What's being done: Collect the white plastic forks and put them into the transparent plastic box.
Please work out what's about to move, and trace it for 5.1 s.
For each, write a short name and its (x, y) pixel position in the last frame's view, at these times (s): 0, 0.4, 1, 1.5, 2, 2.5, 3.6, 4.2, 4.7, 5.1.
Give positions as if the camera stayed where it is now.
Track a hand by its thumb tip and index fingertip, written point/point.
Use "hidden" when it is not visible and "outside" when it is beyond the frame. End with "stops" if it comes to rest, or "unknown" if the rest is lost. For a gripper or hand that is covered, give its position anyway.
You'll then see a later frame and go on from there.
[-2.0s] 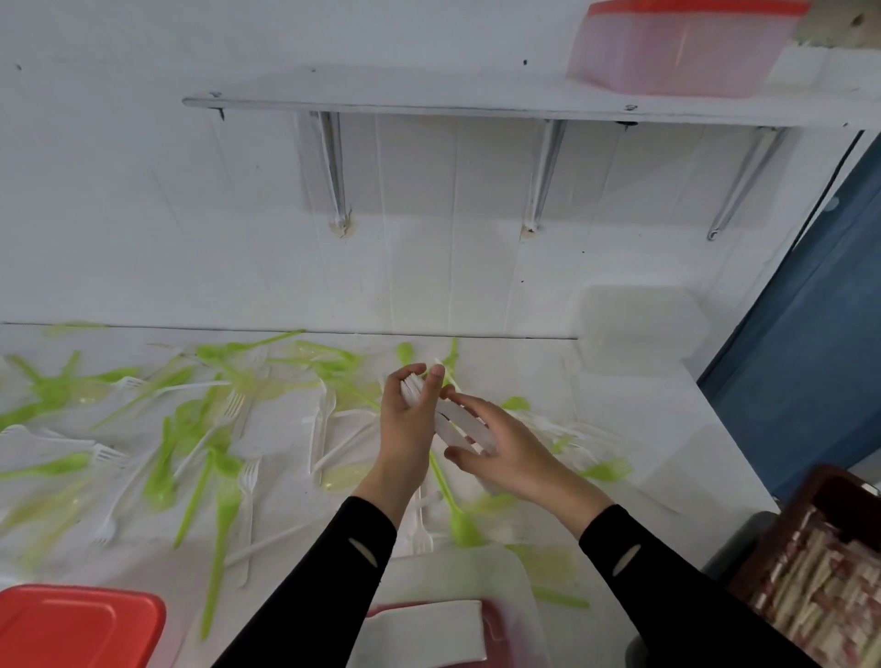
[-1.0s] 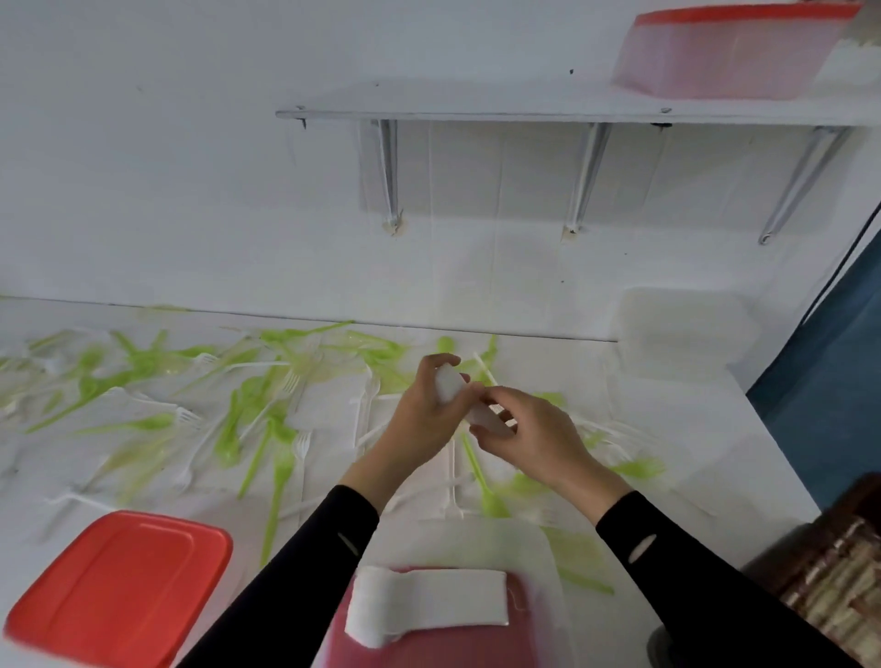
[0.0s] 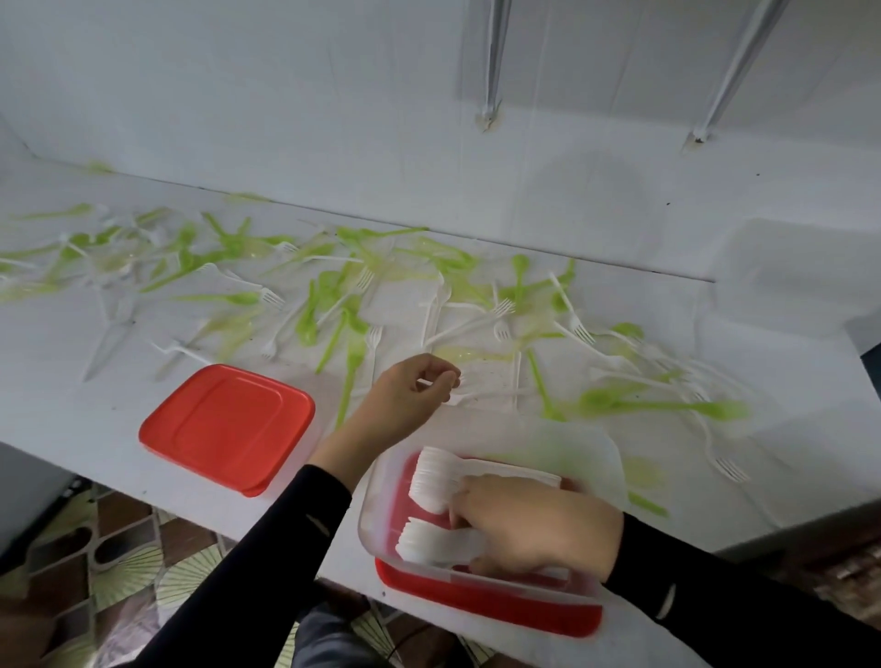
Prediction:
stack of white plastic spoons: (454, 545) (447, 519) (457, 515) hidden hidden hidden hidden hidden hidden hidden
bunch of white plastic spoons: hidden hidden hidden hidden hidden hidden hidden hidden (98, 218) (69, 180)
small bunch of white plastic spoons: hidden hidden hidden hidden hidden hidden hidden hidden (209, 224) (133, 184)
left hand: (450, 374)/(458, 378) (449, 373)/(459, 378) (427, 358)/(440, 362) (217, 301)/(233, 303) (47, 305)/(65, 306) (38, 293)/(52, 293) (148, 241)/(159, 235) (38, 156)/(55, 170) (99, 207)/(90, 212) (68, 158)/(74, 161)
right hand: (464, 559)/(459, 523) (463, 515)/(458, 472) (428, 467)/(455, 463) (220, 340)/(234, 344) (125, 321)/(133, 329) (111, 270)/(112, 252) (182, 235)/(210, 243) (184, 242)/(202, 252) (203, 225)/(222, 212) (127, 181)/(138, 173)

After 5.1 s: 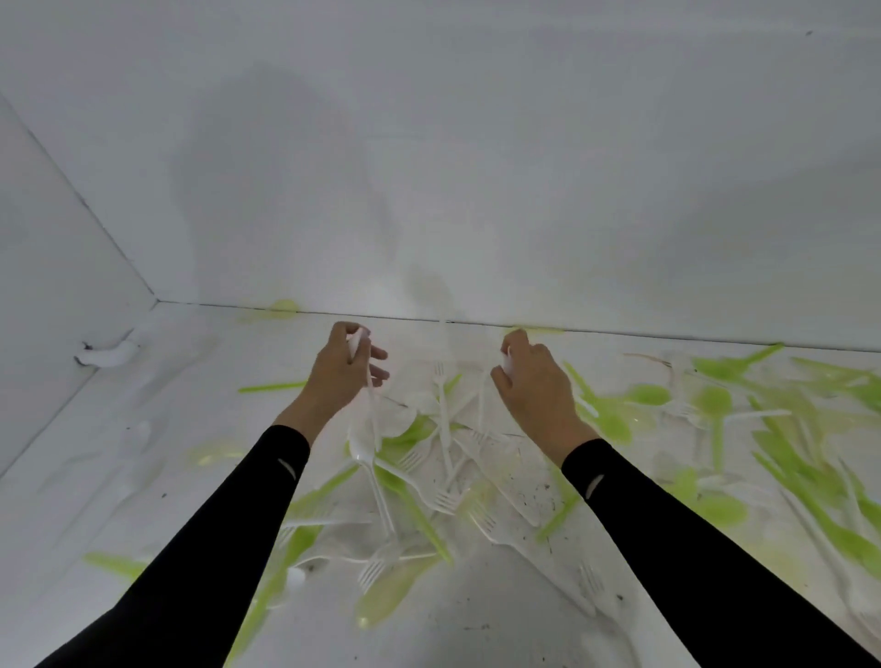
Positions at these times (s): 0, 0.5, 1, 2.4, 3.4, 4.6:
bunch of white plastic spoons: (365, 365) (358, 440) (377, 394) (403, 361) (94, 599) (109, 444)
small bunch of white plastic spoons: (507, 366) (425, 406) (500, 383) (602, 444) (279, 493) (177, 459)
left hand: (364, 334)/(363, 334) (390, 452)/(353, 434) (400, 395)/(388, 374) (399, 337)/(388, 326) (73, 499)/(87, 518) (130, 441)/(115, 444)
right hand: (500, 364)/(505, 347) (410, 408)/(428, 393) (469, 388)/(489, 408) (556, 404)/(570, 403) (264, 504)/(242, 477) (169, 459)/(164, 445)

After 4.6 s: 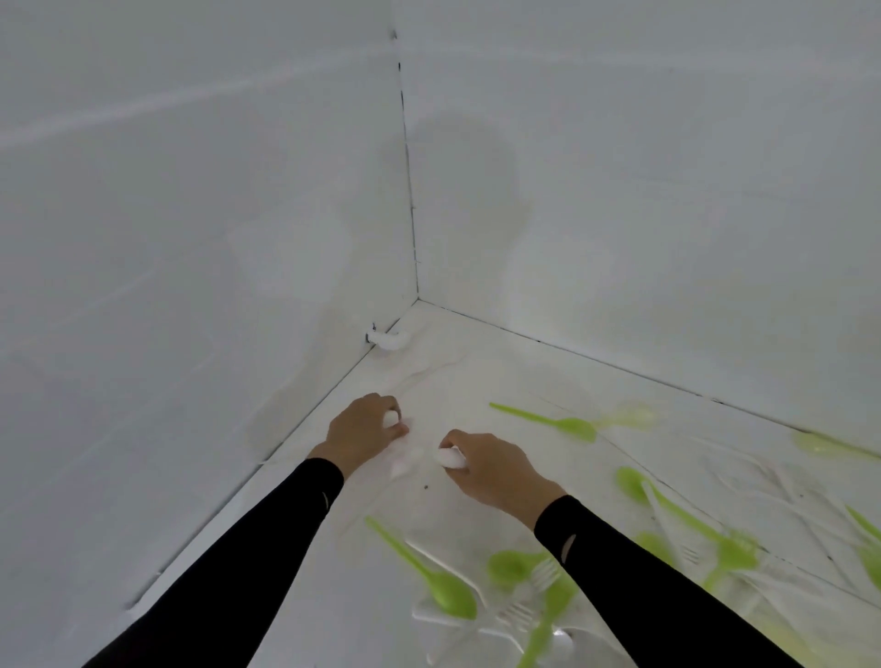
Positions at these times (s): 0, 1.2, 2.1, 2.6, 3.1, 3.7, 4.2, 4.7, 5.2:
bunch of white plastic spoons: (391, 420) (356, 328) (496, 584) (554, 539) outside hidden hidden hidden hidden
small bunch of white plastic spoons: (453, 459) (546, 415) (571, 610) (781, 623) outside hidden hidden hidden hidden
left hand: (407, 423)/(394, 422) (389, 329)/(375, 316) (509, 605)/(515, 579) (613, 582)/(566, 546) outside unknown
right hand: (450, 457)/(442, 441) (521, 391)/(525, 386) (553, 620)/(584, 607) (778, 641)/(795, 621) outside unknown

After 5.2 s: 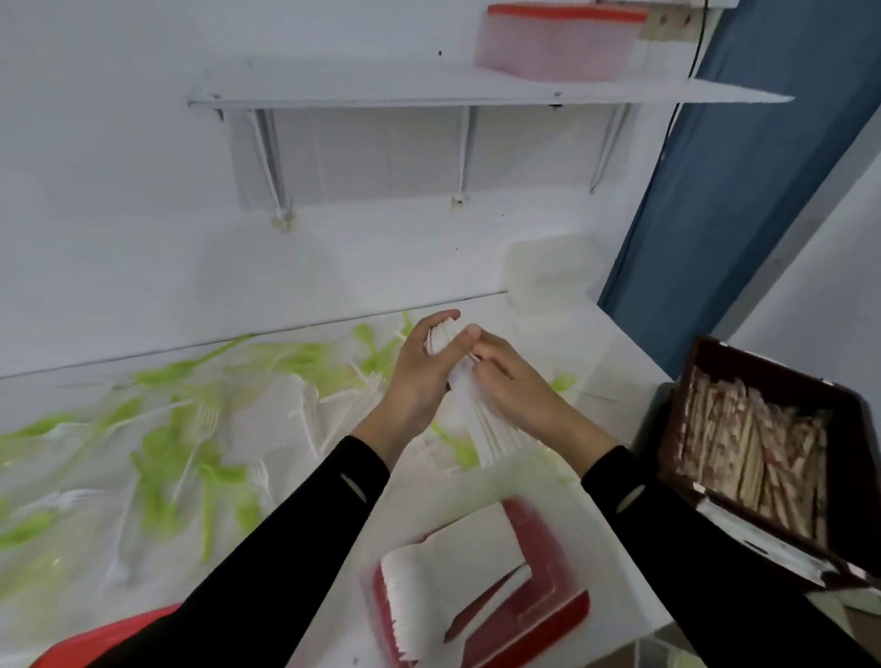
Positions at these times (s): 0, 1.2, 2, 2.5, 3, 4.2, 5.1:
bunch of white plastic spoons: (472, 390) (474, 381) (445, 636) (446, 618) (451, 616) (482, 614) hidden
white plastic spoon: hidden hidden (490, 420) (491, 575) (466, 635) hidden hidden
left hand: (477, 331)/(464, 316) (477, 345)/(471, 344) (497, 616)/(476, 570) (485, 610)/(465, 582) (475, 580)/(471, 566) (504, 405)/(495, 405) (543, 388)/(535, 373)
right hand: (475, 364)/(450, 367) (485, 413)/(479, 382) (506, 459)/(485, 437) (536, 570)/(502, 580) (497, 613)/(465, 609) (535, 388)/(540, 381) (586, 390)/(573, 386)

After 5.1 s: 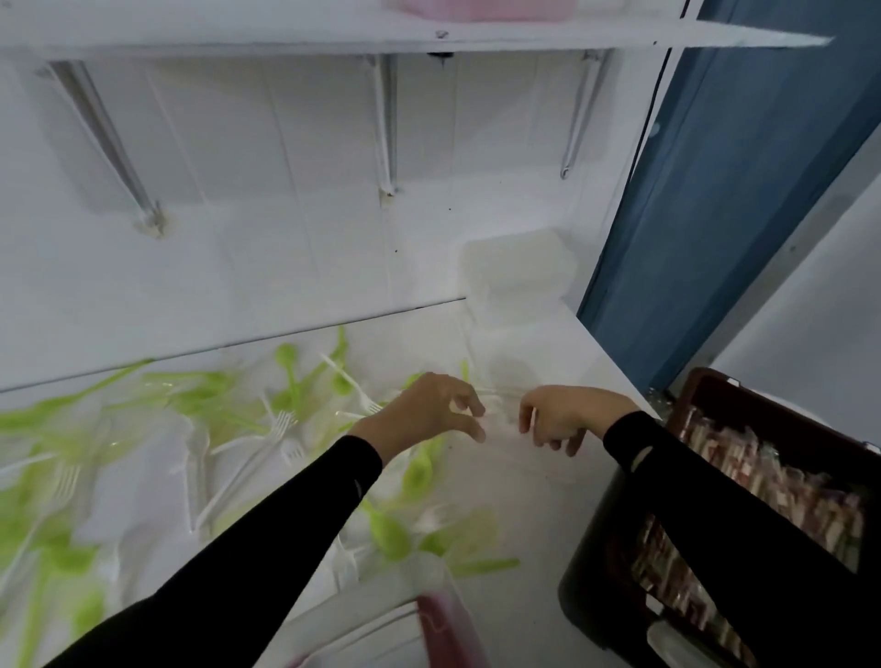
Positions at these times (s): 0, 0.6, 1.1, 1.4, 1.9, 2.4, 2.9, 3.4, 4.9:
bunch of white plastic forks: hidden (369, 370) (409, 418) (404, 434) (392, 405) (394, 385) (366, 359) (402, 386) (343, 406)
white plastic fork: hidden hidden hidden hidden hidden hidden (492, 364) (449, 401) (415, 392)
left hand: (482, 439)/(474, 419) (384, 367)/(384, 362) (435, 421)/(428, 418) (424, 418)/(418, 414) (416, 409)/(394, 396) (399, 384)/(392, 378) (369, 341)/(378, 354) (404, 354)/(416, 363) (358, 346)/(353, 362)
right hand: (540, 436)/(525, 431) (437, 496)/(436, 487) (448, 496)/(444, 480) (428, 408)/(428, 407) (486, 454)/(489, 399) (499, 400)/(511, 384) (498, 370)/(494, 362) (431, 380)/(429, 381) (444, 379)/(436, 388)

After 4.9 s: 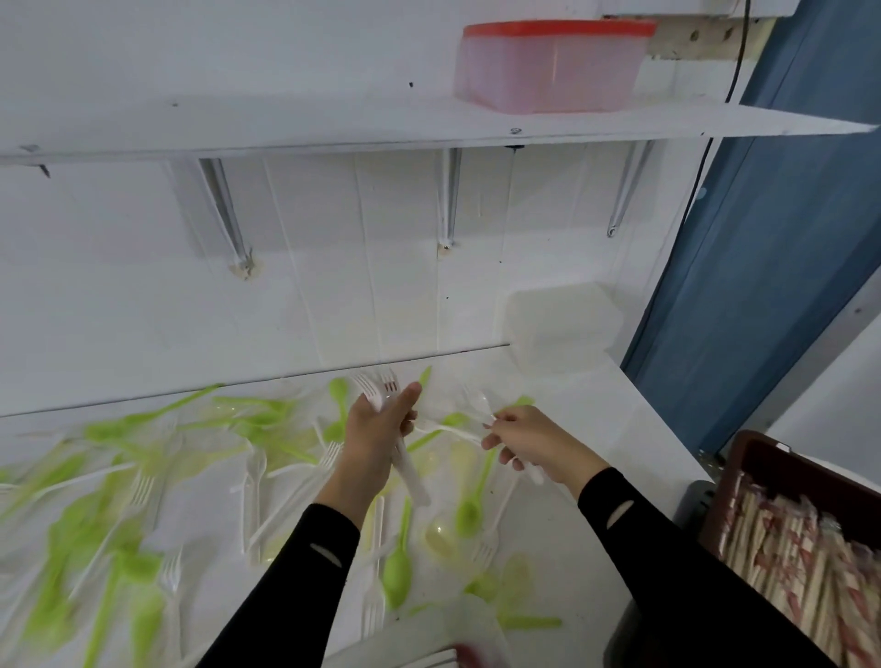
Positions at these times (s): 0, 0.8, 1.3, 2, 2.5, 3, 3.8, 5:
bunch of white plastic forks: (395, 441) (403, 440) (402, 442) (424, 444) (422, 449) (419, 445) (409, 439) (406, 411)
white plastic fork: (461, 432) (447, 425) (447, 408) hidden hidden hidden hidden hidden
left hand: (413, 385)/(407, 400) (401, 386)/(414, 395) (407, 396)/(414, 401) (429, 385)/(444, 395) (415, 380)/(432, 395) (423, 382)/(430, 393) (409, 384)/(417, 389) (428, 416)/(409, 414)
right hand: (490, 422)/(482, 431) (455, 432)/(438, 429) (459, 417)/(445, 416) (425, 436)/(415, 419) (438, 443)/(426, 427) (434, 444)/(418, 426) (420, 464)/(410, 441) (500, 482)/(507, 464)

